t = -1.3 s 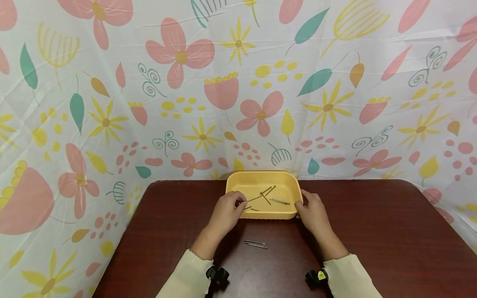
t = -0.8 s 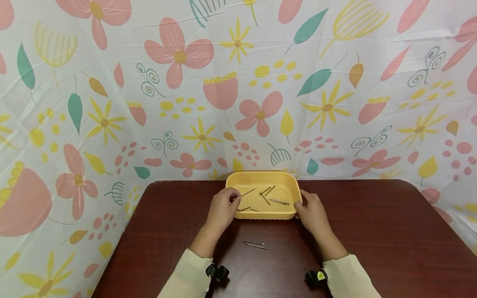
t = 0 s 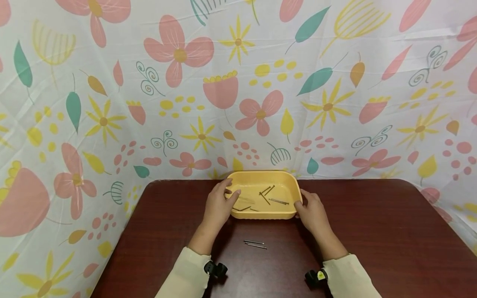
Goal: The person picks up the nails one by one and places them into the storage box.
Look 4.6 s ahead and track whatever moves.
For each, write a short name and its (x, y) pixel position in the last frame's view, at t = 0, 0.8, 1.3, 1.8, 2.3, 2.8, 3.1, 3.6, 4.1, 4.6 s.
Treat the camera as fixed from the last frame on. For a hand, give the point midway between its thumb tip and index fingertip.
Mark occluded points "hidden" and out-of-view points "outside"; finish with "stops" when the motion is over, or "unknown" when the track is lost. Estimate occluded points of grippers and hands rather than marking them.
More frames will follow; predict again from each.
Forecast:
metal nail: (247, 199) (257, 191) stops
left hand: (244, 186) (249, 187) (251, 188) (252, 195) (258, 219) (260, 239) (261, 244) stops

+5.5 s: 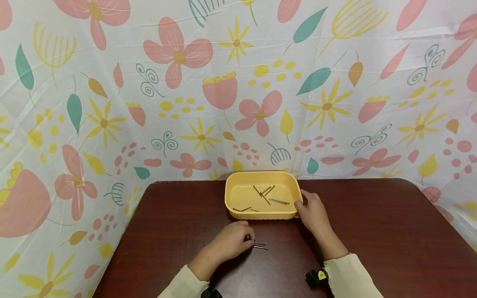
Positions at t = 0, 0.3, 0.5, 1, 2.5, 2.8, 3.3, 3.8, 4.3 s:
metal nail: (259, 244) (257, 236) (256, 232) (252, 214) (245, 187) (246, 189) (248, 200) stops
left hand: (260, 242) (260, 238) (259, 233) (255, 218) (250, 190) (251, 187) (250, 185) (253, 191) (253, 202)

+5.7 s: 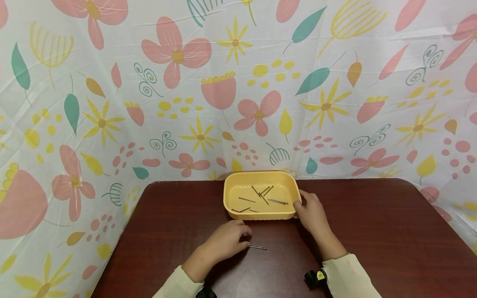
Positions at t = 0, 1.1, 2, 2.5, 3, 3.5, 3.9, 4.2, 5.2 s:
metal nail: (255, 246) (254, 246) (255, 245) (255, 242) (255, 233) (252, 215) (251, 206) (251, 201) (250, 192)
left hand: (258, 240) (255, 245) (255, 244) (255, 241) (255, 233) (254, 220) (253, 209) (254, 204) (253, 189)

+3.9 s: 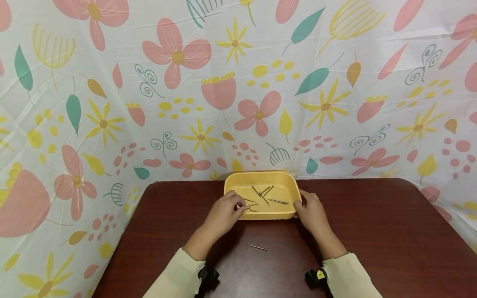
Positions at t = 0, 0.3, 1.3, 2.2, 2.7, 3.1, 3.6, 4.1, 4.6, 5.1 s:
metal nail: (251, 205) (251, 200) (250, 191) (250, 207) stops
left hand: (253, 208) (254, 203) (253, 189) (255, 188) (260, 199) (263, 212) (269, 237) (265, 246) (261, 248) (260, 247)

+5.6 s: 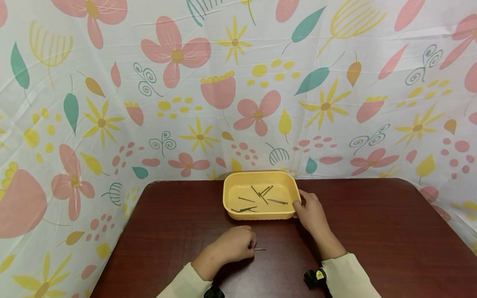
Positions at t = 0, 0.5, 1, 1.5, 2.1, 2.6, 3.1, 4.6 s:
metal nail: (259, 249) (258, 250) (258, 248) (258, 239) (255, 222) (255, 203) (255, 192) (265, 203)
left hand: (258, 251) (256, 252) (258, 249) (259, 242) (259, 230) (259, 210) (261, 198) (271, 185)

